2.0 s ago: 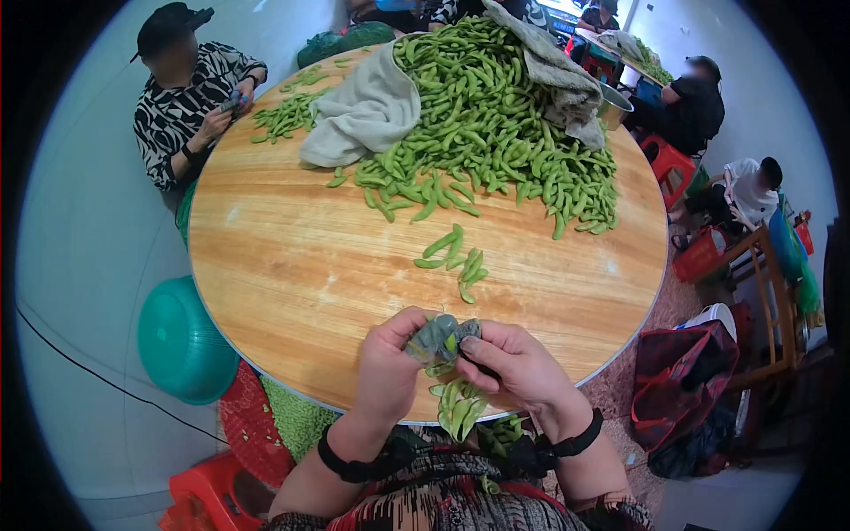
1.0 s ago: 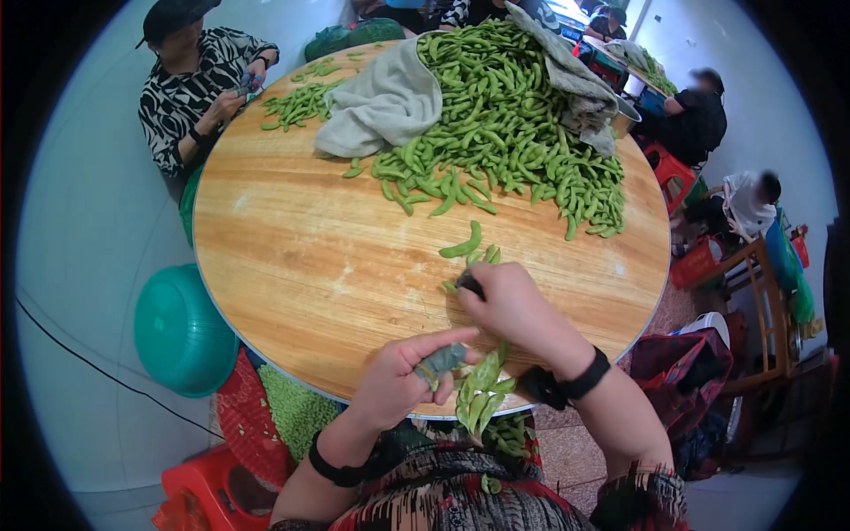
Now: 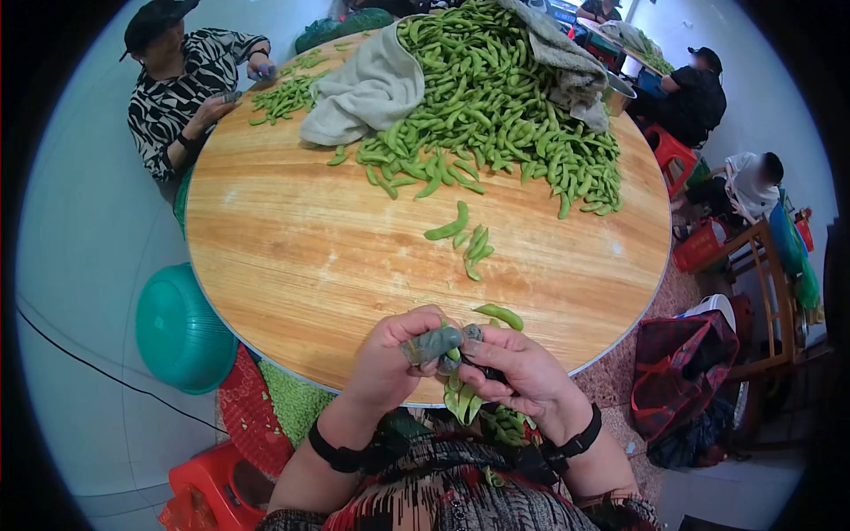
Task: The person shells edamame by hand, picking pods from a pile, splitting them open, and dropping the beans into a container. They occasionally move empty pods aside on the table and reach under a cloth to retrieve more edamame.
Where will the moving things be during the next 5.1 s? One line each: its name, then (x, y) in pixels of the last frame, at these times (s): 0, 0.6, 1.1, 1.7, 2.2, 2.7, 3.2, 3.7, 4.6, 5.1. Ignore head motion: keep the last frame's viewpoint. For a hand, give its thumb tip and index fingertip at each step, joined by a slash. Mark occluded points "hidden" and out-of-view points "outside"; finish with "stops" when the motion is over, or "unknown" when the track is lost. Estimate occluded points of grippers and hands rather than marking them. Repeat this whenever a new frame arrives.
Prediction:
green edamame pod: (478, 244) (478, 244) (478, 244) (474, 241) (449, 320) (458, 352) (448, 341) (453, 366) (430, 341) (436, 342)
left hand: (443, 359)/(450, 332) (455, 340)/(465, 303) (450, 354)/(455, 330) (422, 321)/(435, 291) (439, 323)/(442, 305) (443, 339)/(457, 329) (436, 331)/(447, 321) (443, 359)/(454, 344) (434, 342)/(426, 284) (428, 333)/(429, 312)
right hand: (470, 343)/(470, 361) (478, 318)/(474, 315) (482, 324)/(479, 333) (492, 258)/(499, 248) (484, 321)/(483, 349) (476, 335)/(477, 361) (468, 347)/(473, 372) (471, 348)/(464, 369) (456, 342)/(454, 332) (448, 343)/(466, 338)

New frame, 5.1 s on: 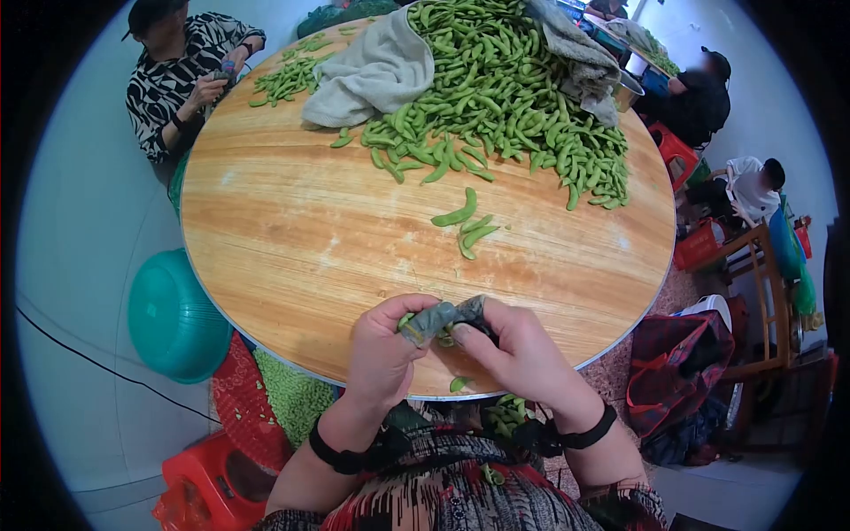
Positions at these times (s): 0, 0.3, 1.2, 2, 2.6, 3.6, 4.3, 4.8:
green edamame pod: (446, 332) (454, 342) (450, 356) (454, 351) (454, 333) hidden hidden hidden
green edamame pod: (479, 234) (479, 234) (479, 234) (479, 234) (478, 235) (472, 298) (469, 335) (469, 304)
left hand: (438, 322)/(439, 300) (441, 331)/(445, 315) (437, 357)/(442, 334) (443, 373)/(445, 347) (437, 324)/(438, 312) (459, 330)/(472, 293) (463, 353)/(466, 325) (461, 319)/(469, 275)
right hand: (460, 333)/(477, 328) (465, 335)/(464, 357) (462, 349)/(455, 361) (464, 348)/(464, 373) (484, 245)/(506, 247) (488, 325)/(483, 325) (483, 333)/(482, 357) (505, 296)/(499, 294)

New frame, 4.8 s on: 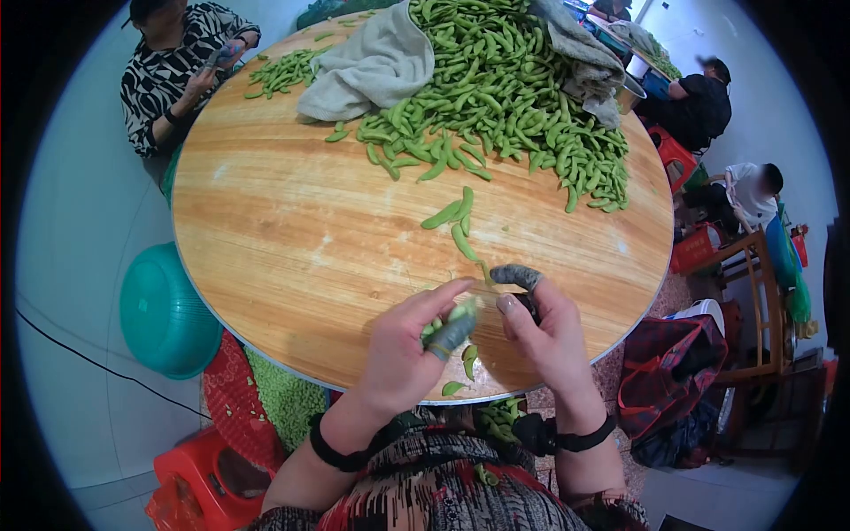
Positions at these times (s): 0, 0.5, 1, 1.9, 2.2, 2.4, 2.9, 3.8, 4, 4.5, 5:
green edamame pod: (465, 309) (474, 350) (447, 339) hidden hidden hidden hidden hidden hidden hidden hidden
green edamame pod: (464, 242) (464, 242) (462, 243) (454, 310) (459, 312) (454, 307) (456, 311) (494, 355) (494, 355) hidden hidden
left hand: (456, 325)/(465, 280) (460, 346)/(464, 326) (431, 319)/(435, 285) (438, 327)/(449, 304) (450, 323)/(454, 304) (449, 322)/(450, 306) (455, 330)/(461, 315) (456, 356)/(481, 320) (454, 329)/(459, 294) (443, 322)/(451, 306) (450, 335)/(455, 307)
right hand: (502, 302)/(495, 299) (485, 312)/(477, 327) (476, 264)/(489, 259) (486, 329)/(481, 356) (475, 334)/(469, 355) (477, 337)/(467, 357) (475, 337)/(469, 353) (491, 271)/(501, 269) (482, 320)/(482, 322) (481, 330)/(476, 351) (471, 322)/(465, 339)

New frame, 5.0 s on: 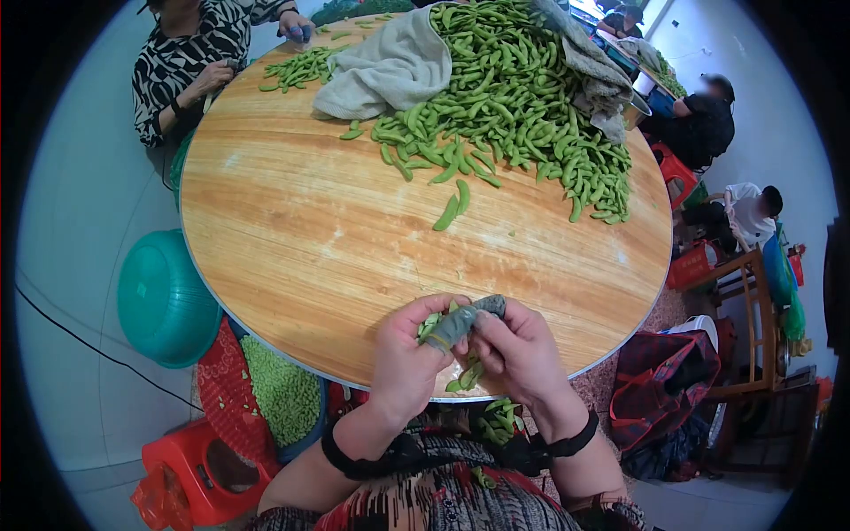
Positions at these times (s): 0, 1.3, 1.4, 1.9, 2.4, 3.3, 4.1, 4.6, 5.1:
long curved edamame pod: (446, 214) (450, 306) (449, 306) (454, 313) (451, 308) (466, 304) (476, 330) (440, 362) hidden
left hand: (458, 331)/(465, 304) (448, 312)/(454, 301) (449, 308)/(455, 303) (447, 316)/(455, 314) (473, 320)/(462, 293) (458, 315)/(470, 282) (463, 328)/(487, 286) (437, 349)/(445, 320) (234, 370)/(237, 351)
right hand: (480, 319)/(474, 335) (488, 334)/(480, 358) (491, 332)/(484, 358) (486, 331)/(478, 352) (480, 326)/(478, 333) (475, 302)/(479, 300) (490, 300)/(493, 317) (450, 347)/(460, 342) (476, 336)/(471, 319)

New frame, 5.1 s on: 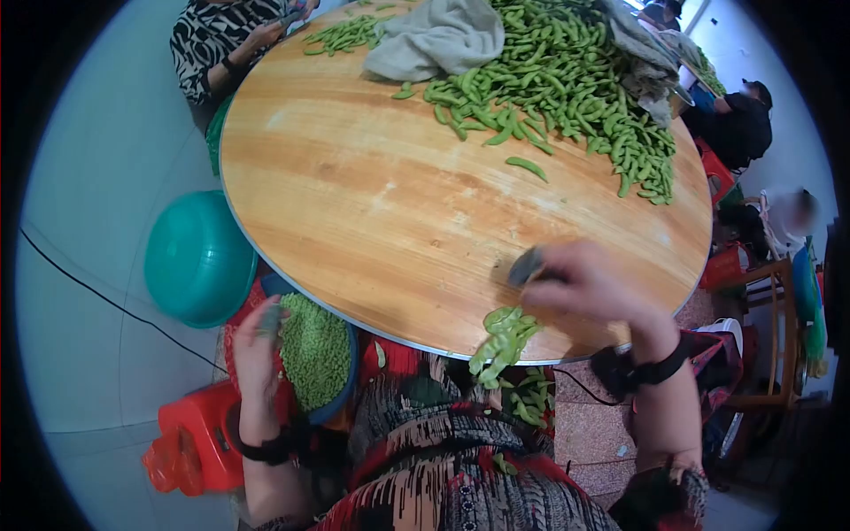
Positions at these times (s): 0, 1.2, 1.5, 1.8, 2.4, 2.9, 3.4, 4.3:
green edamame pod: hidden (523, 224) (530, 235) (539, 250) (544, 282) (539, 266) (526, 261) (564, 255)
left hand: (267, 322)/(271, 303) (514, 313)/(538, 281) (535, 294)/(576, 253) (537, 263)/(537, 250) (543, 276)/(529, 279) (553, 275)/(551, 266) (520, 292)/(534, 243) (466, 284)/(493, 237)
right hand: (533, 291)/(526, 275) (549, 238)/(560, 235) (564, 246)/(565, 259) (586, 254)/(573, 278) (562, 288)/(559, 311) (558, 278)/(555, 288) (542, 272)/(540, 287) (576, 272)/(574, 281)

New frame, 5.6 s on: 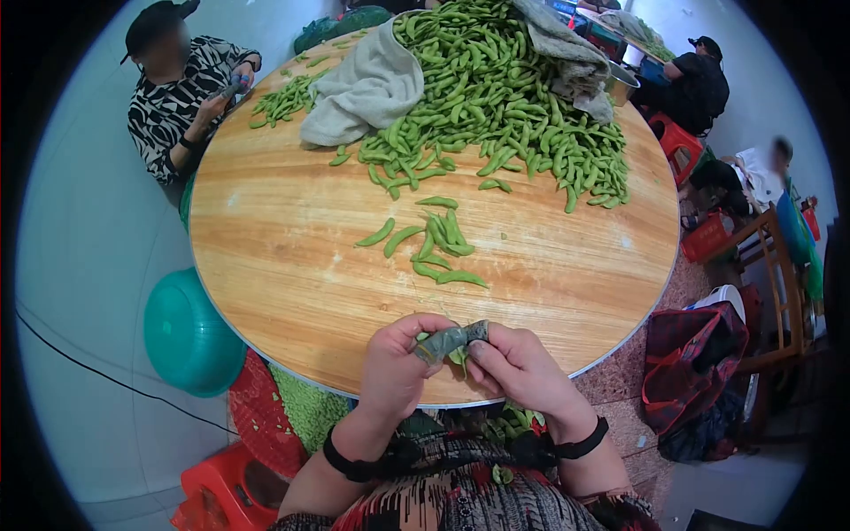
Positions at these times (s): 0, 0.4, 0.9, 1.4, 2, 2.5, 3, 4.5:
green edamame pod: (457, 353) (449, 358) (442, 378) hidden hidden hidden hidden hidden
green edamame pod: (461, 277) (461, 277) (458, 287) (462, 337) (450, 328) (447, 309) (458, 323) (431, 352)
green edamame pod: (433, 260) (433, 260) (433, 260) (433, 260) (433, 260) (433, 260) (433, 260) (435, 278)
left hand: (445, 342)/(448, 330) (453, 349)/(453, 331) (441, 359)/(442, 321) (453, 343)/(456, 318) (442, 320)/(448, 319) (452, 330)/(455, 295) (461, 339)/(458, 286) (401, 327)/(398, 310)
right hand: (475, 347)/(475, 369) (463, 348)/(471, 362) (483, 291)/(492, 284) (479, 335)/(478, 337) (467, 340)/(474, 364) (469, 331)/(469, 347) (473, 322)/(471, 324) (440, 291)/(456, 283)

